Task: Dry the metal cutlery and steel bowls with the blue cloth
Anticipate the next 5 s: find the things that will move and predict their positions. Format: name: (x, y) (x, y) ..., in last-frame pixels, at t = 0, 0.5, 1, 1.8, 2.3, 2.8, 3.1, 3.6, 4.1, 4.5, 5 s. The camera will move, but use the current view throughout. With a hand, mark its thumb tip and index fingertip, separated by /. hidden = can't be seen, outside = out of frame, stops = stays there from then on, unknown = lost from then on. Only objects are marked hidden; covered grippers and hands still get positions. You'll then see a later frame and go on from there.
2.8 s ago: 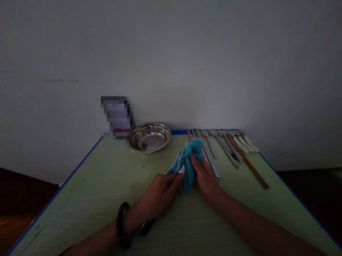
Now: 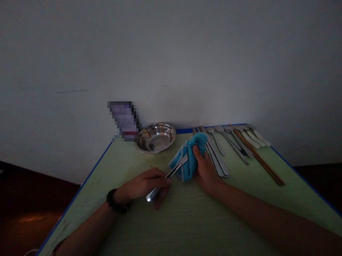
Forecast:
steel table knife: (178, 165) (175, 165) (178, 169) (178, 171) (172, 169) (181, 161) (169, 156) (170, 168) (170, 163) (169, 167) (168, 168)
left hand: (171, 181)/(161, 199) (167, 170)/(169, 193) (174, 185)/(165, 193) (174, 191)/(160, 202) (161, 189)/(149, 205) (174, 186)/(167, 204) (167, 174)/(163, 192) (162, 182)/(152, 199) (163, 172)/(160, 181) (163, 173)/(155, 186) (165, 177)/(156, 187)
right hand: (194, 148)/(189, 148) (196, 146)/(188, 147) (198, 146)/(187, 146) (196, 146)/(191, 146) (197, 145)/(190, 147) (178, 163)/(181, 157) (193, 153)/(189, 150) (208, 147)/(192, 142) (191, 158)/(188, 158) (191, 156)/(192, 157) (196, 149)/(191, 147)

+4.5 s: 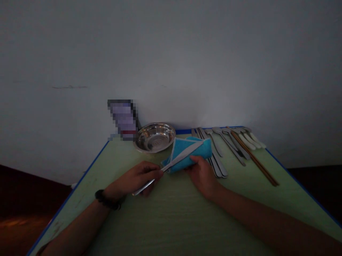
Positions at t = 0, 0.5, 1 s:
left hand: (164, 172)/(155, 185) (166, 176)/(156, 186) (166, 182)/(155, 192)
right hand: (191, 156)/(193, 157) (196, 149)/(192, 146) (198, 146)/(190, 146)

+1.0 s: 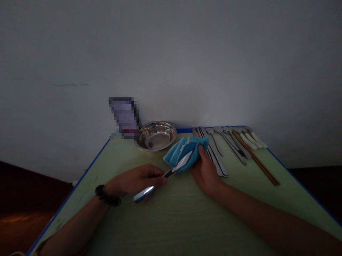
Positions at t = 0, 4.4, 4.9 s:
steel table knife: (172, 171) (182, 164) (181, 167)
left hand: (168, 181)/(156, 191) (178, 177)/(175, 190) (178, 185)/(172, 198)

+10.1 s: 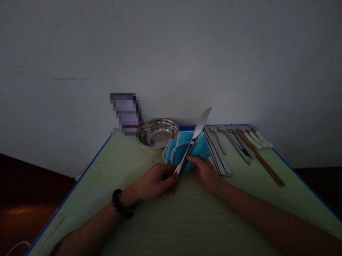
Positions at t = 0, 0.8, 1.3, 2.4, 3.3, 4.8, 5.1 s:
steel table knife: (190, 148) (176, 133) (178, 137) (193, 116) (174, 133) (184, 168) (182, 168)
blue cloth with white trim: (186, 149) (186, 146) (206, 150) (178, 140) (197, 138) (187, 152) (186, 152)
left hand: (181, 176)/(175, 187) (169, 157)/(171, 163) (163, 154)/(159, 169) (174, 159)/(171, 172) (167, 154)/(167, 168) (182, 187)/(178, 200) (182, 174)/(184, 187)
right hand: (189, 162)/(186, 159) (188, 156)/(187, 145) (204, 141)/(204, 135) (182, 165)/(178, 151) (212, 133)/(204, 131) (196, 143)/(189, 143) (192, 146)/(187, 147)

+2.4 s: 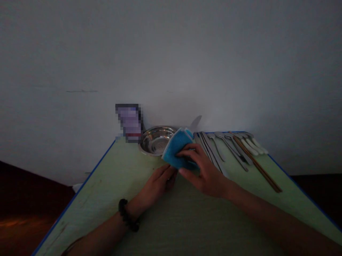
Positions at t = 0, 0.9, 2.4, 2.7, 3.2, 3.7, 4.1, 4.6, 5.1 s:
steel table knife: (192, 127) (175, 142) (185, 174) (183, 175) (181, 177) (181, 178) (173, 187) (169, 184) (178, 164)
blue cloth with white trim: (179, 149) (196, 146) (187, 159) (186, 160) (188, 160) (185, 159) (184, 159) (183, 158) (188, 156)
left hand: (175, 166)/(173, 179) (169, 162)/(169, 175) (183, 193)/(180, 206) (183, 180)/(185, 193) (174, 197)/(167, 208) (184, 185)/(182, 198) (183, 176)/(179, 193) (179, 169)/(177, 183) (178, 168)/(176, 184)
right hand: (183, 172)/(179, 159) (209, 142)/(203, 140) (195, 151)/(189, 151) (192, 154)/(187, 155) (197, 151)/(186, 151) (191, 156)/(186, 157) (189, 159)/(187, 153) (186, 169)/(186, 163) (195, 157)/(192, 152)

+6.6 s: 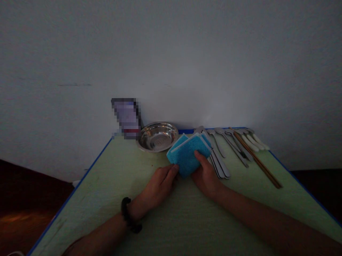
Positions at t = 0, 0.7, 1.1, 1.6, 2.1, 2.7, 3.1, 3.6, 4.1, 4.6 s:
steel table knife: (176, 169) (173, 177) (178, 172) (180, 167) (172, 175) hidden hidden hidden (182, 171) (178, 175)
blue cloth with white trim: (189, 153) (188, 150) (189, 153) (191, 151) (180, 148) (185, 151) (186, 152) (189, 155) (192, 153) (192, 153)
left hand: (179, 166)/(177, 182) (177, 164)/(172, 190) (186, 173)/(181, 187) (182, 169)/(182, 183) (176, 162)/(173, 185) (180, 164)/(175, 187) (183, 167)/(180, 186) (186, 169)/(181, 188) (188, 173)/(180, 190) (179, 184)/(170, 201)
right hand: (195, 151)/(185, 147) (187, 157)/(183, 154) (189, 153)/(184, 151) (195, 146)/(190, 145) (186, 160)/(184, 149) (189, 157)/(190, 146) (190, 153)/(186, 148) (196, 146)/(189, 146) (200, 145)/(190, 145) (199, 145)/(190, 145)

